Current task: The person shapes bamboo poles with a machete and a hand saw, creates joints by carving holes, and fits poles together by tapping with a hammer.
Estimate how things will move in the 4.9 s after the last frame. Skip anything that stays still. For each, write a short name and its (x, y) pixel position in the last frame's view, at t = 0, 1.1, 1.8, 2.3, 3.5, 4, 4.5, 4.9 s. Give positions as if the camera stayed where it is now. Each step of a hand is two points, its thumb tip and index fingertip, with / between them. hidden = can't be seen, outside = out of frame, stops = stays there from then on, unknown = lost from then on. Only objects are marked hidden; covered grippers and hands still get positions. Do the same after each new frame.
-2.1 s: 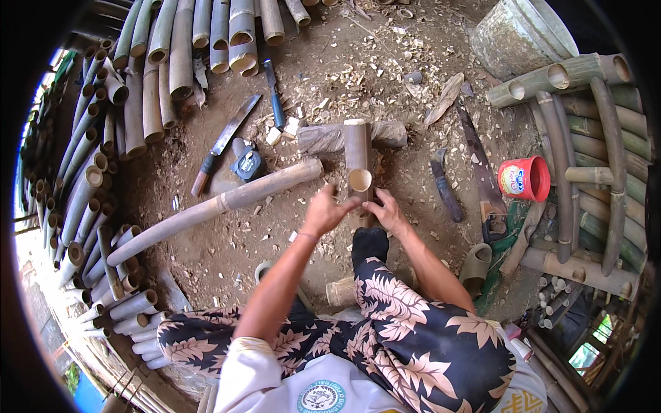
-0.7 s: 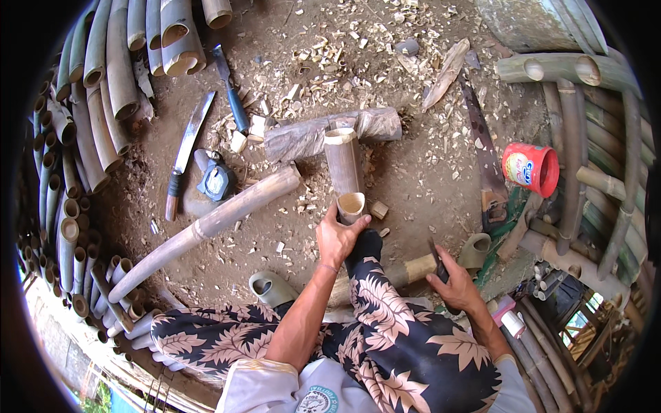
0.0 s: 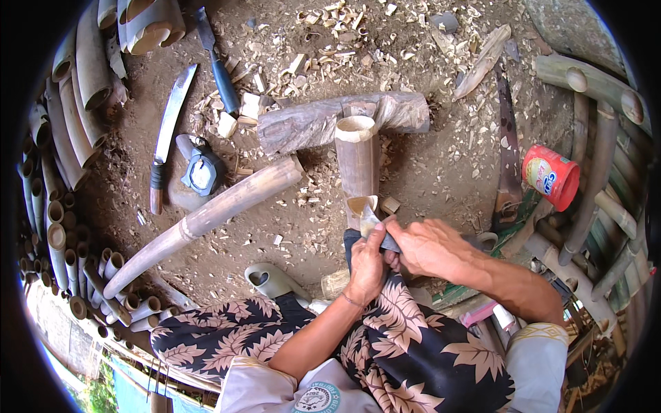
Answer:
curved carving knife with dark handle: (384, 235) (364, 239) (384, 218) (328, 253) (342, 256) (349, 254) (359, 258) (333, 247)
left hand: (378, 223)/(395, 220) (363, 215)/(355, 237) (374, 227)/(395, 227) (296, 266)/(293, 253) (311, 272)/(311, 258) (328, 280)/(326, 264) (323, 268)/(323, 261) (303, 264)/(305, 253)
right hand: (400, 253)/(393, 222) (359, 254)/(364, 223) (386, 222)/(392, 210) (349, 240)/(332, 237) (352, 248)/(343, 246) (354, 241)/(349, 240) (364, 249)/(351, 246) (347, 238)/(334, 236)

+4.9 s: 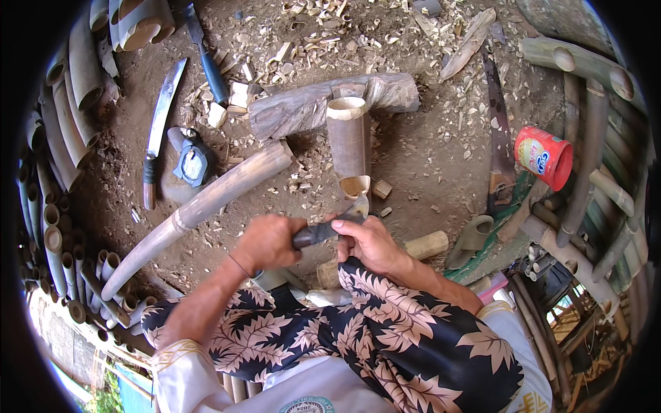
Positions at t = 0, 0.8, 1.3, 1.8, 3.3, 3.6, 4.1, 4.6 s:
short bamboo piece with carved hole: (350, 153) (350, 153) (350, 153) (350, 153) (353, 166) (348, 138) stops
curved carving knife with dark handle: (325, 230) (396, 208) (364, 226) (385, 206) (471, 208) (428, 182) (447, 180) (398, 252)
left hand: (297, 250)/(298, 240) (388, 198)/(407, 213) (362, 213)/(360, 235) (381, 197)/(386, 220) (368, 223)/(349, 189) (367, 195)/(337, 174) (367, 193)/(340, 171) (366, 200)/(345, 170)
right hand: (340, 221)/(327, 220) (416, 210)/(410, 197) (363, 238)/(363, 222) (389, 217)/(387, 201) (439, 210)/(446, 194) (395, 184)/(405, 167) (423, 171)/(427, 163) (380, 249)/(389, 242)

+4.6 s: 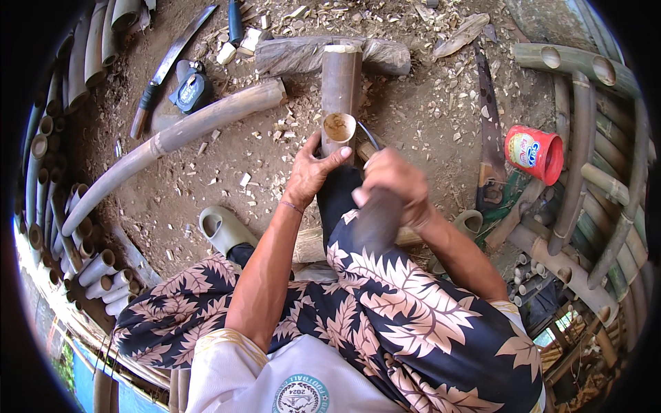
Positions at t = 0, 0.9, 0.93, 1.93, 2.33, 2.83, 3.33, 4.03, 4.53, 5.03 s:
short bamboo piece with carved hole: (340, 97) (342, 98) (342, 98) (347, 95) (343, 94) (345, 101) (345, 84) (525, 33) hidden hidden
long bamboo pole with crosspiece: (163, 140) (163, 140) (163, 140) (163, 140) (163, 140) (148, 151) (123, 161) hidden hidden hidden
curved carving knife with dark handle: (380, 201) (364, 198) (364, 198) (341, 111) (341, 80) (450, 82) (439, 147) stops
left hand: (351, 151)/(334, 132) (357, 142)/(336, 137) (355, 142)/(339, 137) (344, 140)/(332, 138) (347, 127)/(328, 141) (227, 122)/(216, 92) (175, 136)/(172, 108) unknown
right hand: (360, 190)/(371, 182) (355, 206)/(356, 198) (354, 207)/(355, 198) (368, 102)/(373, 103) (348, 89)/(355, 93) (429, 101)/(454, 83) (335, 134)/(345, 112) (546, 64)/(564, 31) unknown

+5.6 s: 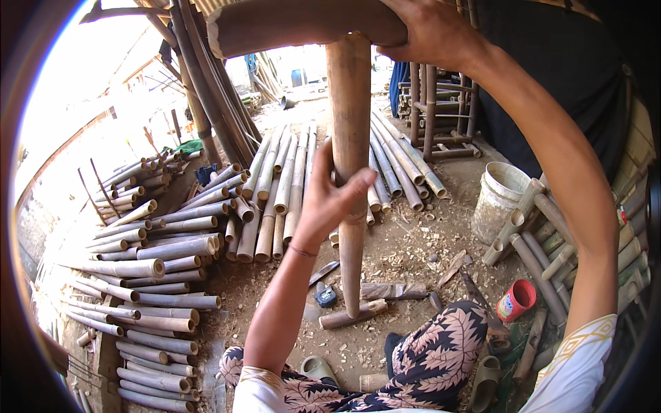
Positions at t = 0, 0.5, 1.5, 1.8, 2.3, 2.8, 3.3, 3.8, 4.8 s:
short bamboo piece with carved hole: (310, 25) (343, 22) (429, 99) (445, 118) (388, 292) (413, 305) (424, 303) (433, 304) (417, 282)
long bamboo pole with crosspiece: (351, 176) (360, 184) (351, 208) (323, 195) (287, 324) (311, 336) (312, 328) (287, 331) (304, 310)
pale wooden club mallet: (375, 383) (375, 383) (375, 383) (375, 383) (479, 377) (420, 304) (423, 287) (434, 289) (437, 316)
left hand: (366, 166)/(334, 136) (245, 7)/(250, 11) (378, 204)/(356, 171) (339, 208)/(331, 190) (307, 332)/(307, 320) (329, 344)/(329, 335) (332, 341)/(333, 331) (338, 340)/(341, 329) (332, 318)/(333, 310)
right hand: (377, 38)/outside outside (486, 62)/(501, 36) (452, 356)/(455, 340) (454, 396)/(463, 375) (435, 336)/(447, 314) (430, 330)/(446, 307) (471, 353)/(491, 333) (440, 357)/(461, 345)

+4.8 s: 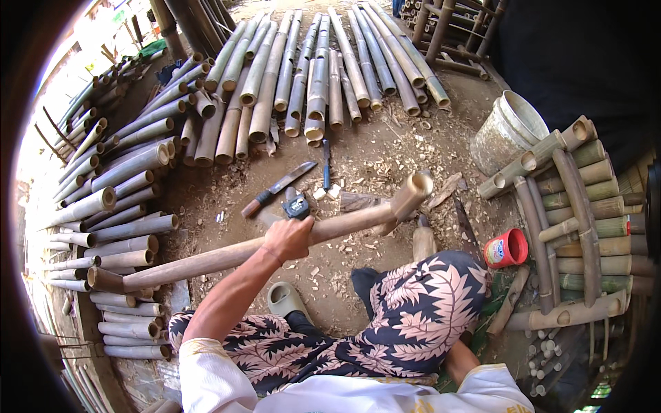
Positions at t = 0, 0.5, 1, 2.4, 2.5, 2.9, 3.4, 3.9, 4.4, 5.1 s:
short bamboo piece with carved hole: (407, 200) (468, 22) (335, 34) (297, 63) stops
long bamboo pole with crosspiece: (263, 246) (371, 100) (274, 136) hidden hidden hidden hidden hidden hidden hidden
hand saw: (467, 229) (467, 229) (467, 229) (467, 229) (467, 229) (467, 229) (467, 229) (467, 229) (480, 256) (440, 242)
pale wooden club mallet: (423, 244) (394, 232) hidden (413, 266) (410, 267) (443, 276) (459, 293) stops
plain tan bamboo pole: (335, 90) (335, 90) (335, 90) (335, 90) (330, 89) (344, 130) (341, 181) (321, 249) (325, 244) (333, 242)
weathered wooden log block: (367, 202) (367, 202) (367, 202) (367, 202) (367, 202) (367, 202) (377, 209) (376, 232) stops
left hand: (302, 242)/(304, 230) (399, 111)/(381, 95) (232, 271)/(240, 270) (349, 129)/(328, 119) (339, 129)/(319, 120) (335, 121)/(355, 134) (305, 228)/(304, 209) (268, 270)/(269, 256) (359, 245)/(360, 223) (384, 225)/(362, 229)
right hand: (420, 292)/(443, 280) (305, 210)/(290, 190) (262, 136)/(269, 152) (397, 274)/(425, 254) (396, 277)/(424, 256) (431, 283)/(453, 260) (382, 237)/(396, 212) (460, 279)/(466, 271) (478, 303)/(485, 287) (440, 310)/(447, 287)

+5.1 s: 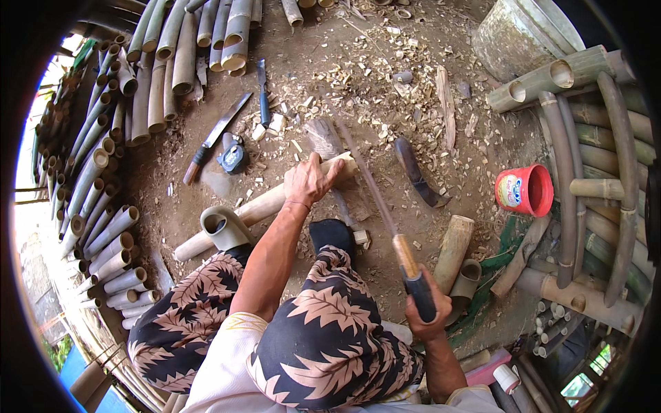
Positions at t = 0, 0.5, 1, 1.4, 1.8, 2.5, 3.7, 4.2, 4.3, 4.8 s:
hand saw: (390, 227) (382, 239) (367, 205) (380, 231) (381, 233) (378, 130) (451, 209) (407, 212) (398, 209) (394, 221)
plain tan bamboo pole: (263, 205) (264, 202) (268, 200) (265, 201) (263, 201) (261, 206) (252, 183) (261, 207) (260, 206) (266, 203)
left hand: (340, 162)/(316, 168) (338, 164)/(317, 167) (332, 158)/(318, 165) (324, 158)/(315, 165) (322, 157)/(314, 165) (329, 158)/(318, 164) (264, 193)/(254, 163) (299, 208)/(285, 175) (317, 193)/(305, 164) (328, 191)/(316, 167)
right hand: (409, 297)/(423, 265) (406, 307)/(414, 280) (387, 267)/(395, 239) (401, 297)/(410, 272) (403, 306)/(414, 278) (389, 204)/(400, 169) (458, 303)/(473, 274) (431, 301)/(441, 271) (425, 300)/(437, 269) (413, 307)/(426, 275)

